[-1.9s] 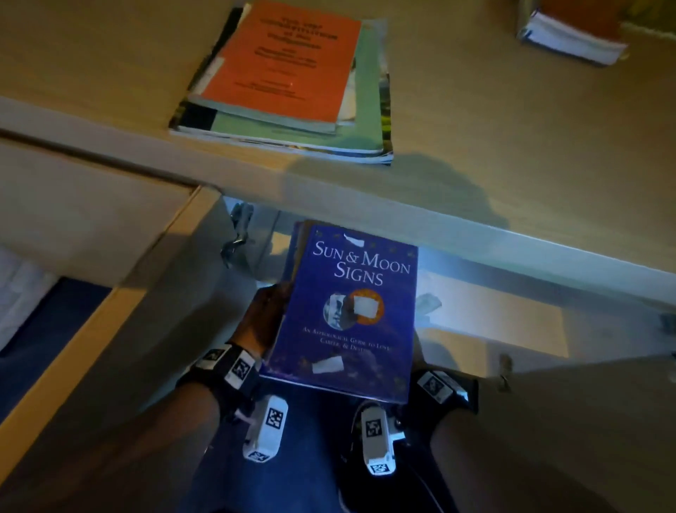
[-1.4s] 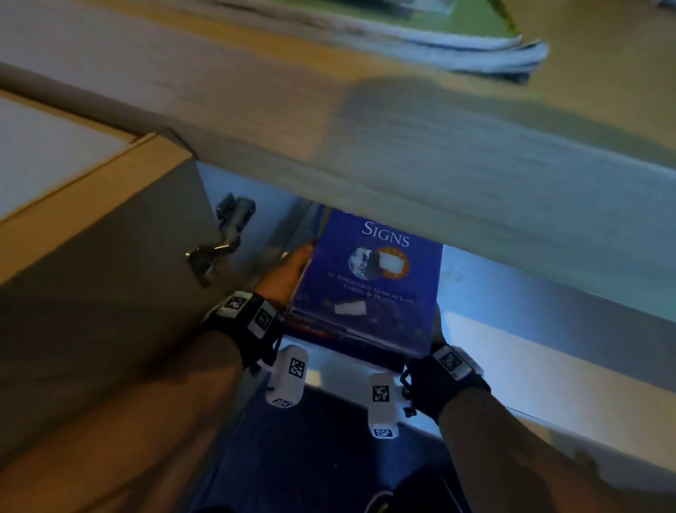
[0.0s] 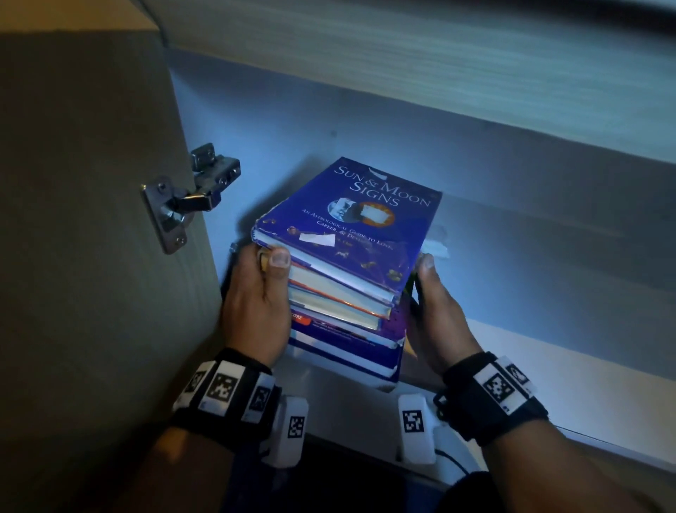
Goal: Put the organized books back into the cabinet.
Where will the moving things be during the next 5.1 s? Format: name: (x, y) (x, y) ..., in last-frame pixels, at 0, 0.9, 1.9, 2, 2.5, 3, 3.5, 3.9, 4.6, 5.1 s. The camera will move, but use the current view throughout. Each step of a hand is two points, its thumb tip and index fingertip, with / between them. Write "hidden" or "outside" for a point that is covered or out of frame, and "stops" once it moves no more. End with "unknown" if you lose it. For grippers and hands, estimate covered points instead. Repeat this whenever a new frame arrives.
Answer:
book stack topped by purple Sun & Moon Signs: (343, 254) (344, 259) (342, 257) (342, 255) (332, 241) (332, 239) (332, 240) (330, 241) (331, 238) (326, 243)
left hand: (278, 252)/(280, 249) (289, 290)/(239, 228) (291, 252)/(259, 216) (292, 261)/(253, 222) (297, 266)/(246, 224) (300, 260)/(240, 220) (303, 274)/(241, 228) (297, 279)/(236, 237) (295, 274)/(241, 235) (295, 273)/(240, 238)
right hand: (419, 254)/(390, 256) (376, 328)/(404, 254) (369, 295)/(415, 237) (383, 291)/(415, 242) (370, 271)/(395, 227) (359, 274)/(397, 224) (353, 277)/(388, 231) (343, 300)/(372, 256) (345, 298)/(378, 253) (350, 296)/(359, 259)

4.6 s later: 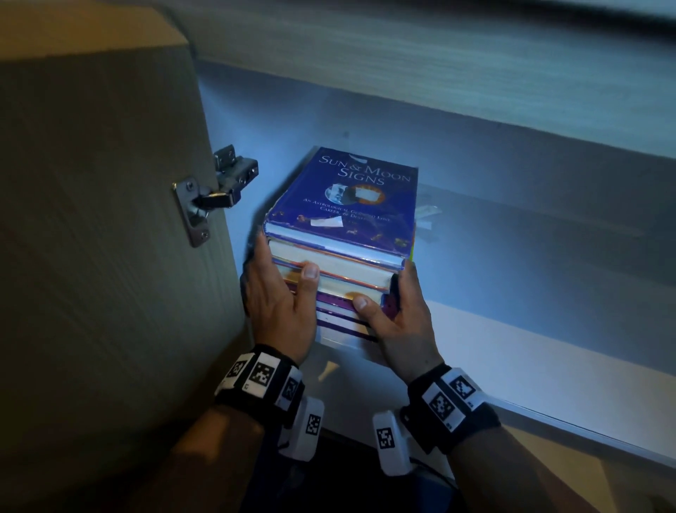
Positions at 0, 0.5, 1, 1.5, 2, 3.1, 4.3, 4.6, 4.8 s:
right hand: (356, 293)/(389, 249) (361, 290)/(370, 255) unknown

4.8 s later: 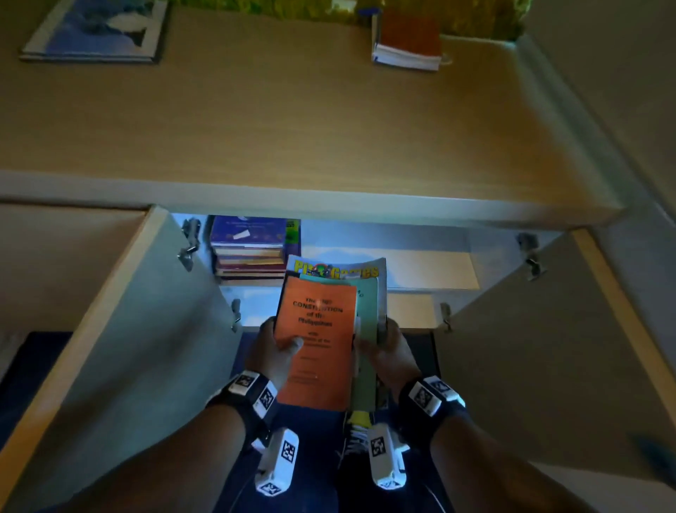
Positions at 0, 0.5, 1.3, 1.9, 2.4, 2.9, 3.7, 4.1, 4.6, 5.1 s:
booklet stack topped by orange Constitution: (330, 333) (343, 251) (339, 247) (339, 246) (345, 259) stops
red notebook stack with blue ribbon: (408, 40) (408, 40) (408, 40) (408, 40) (408, 40) (403, 48) (386, 95) (374, 115) (350, 144) (349, 145)
left hand: (301, 339)/(289, 328) (331, 263)/(324, 249) (336, 286)/(340, 251) (336, 289)/(332, 252) (338, 238)/(355, 239) (413, 9)/(396, 26) (390, 55)/(386, 35) (336, 95)/(337, 61) (341, 144)/(334, 102) (350, 157)/(358, 107)
right hand: (350, 335)/(362, 323) (363, 254)/(368, 240) (360, 255)/(366, 244) (368, 257)/(370, 252) (369, 228)/(360, 232) (457, 19)/(453, 14) (421, 54)/(424, 55) (394, 85)/(403, 71) (387, 153)/(392, 145) (403, 148)/(404, 124)

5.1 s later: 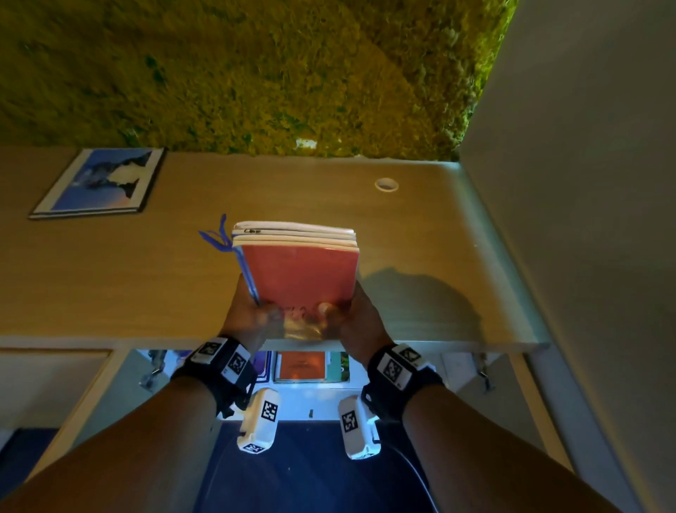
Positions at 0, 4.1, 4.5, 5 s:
thin folders with blue picture cover: (101, 182) (101, 182) (101, 182) (127, 200)
left hand: (278, 313)/(280, 275) (217, 331)/(224, 332) (103, 224)/(117, 220) (55, 184)/(27, 184)
right hand: (319, 308)/(324, 283) (224, 328)/(208, 305) (149, 200)/(150, 194) (113, 187)/(123, 188)

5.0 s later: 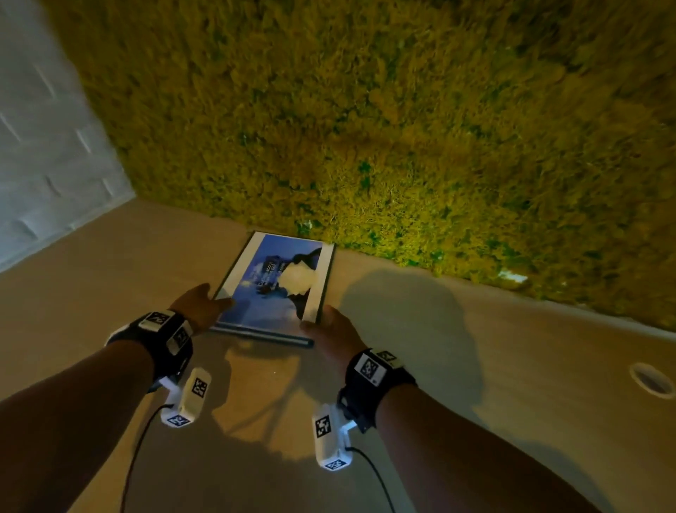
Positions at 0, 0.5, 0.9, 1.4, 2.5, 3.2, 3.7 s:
thin folders with blue picture cover: (277, 286) (312, 346) (487, 468) outside outside outside outside
left hand: (235, 298)/(206, 285) (274, 362)/(257, 361) outside/(397, 509) outside outside outside outside
right hand: (298, 323)/(302, 315) (357, 366)/(368, 372) outside outside outside outside outside

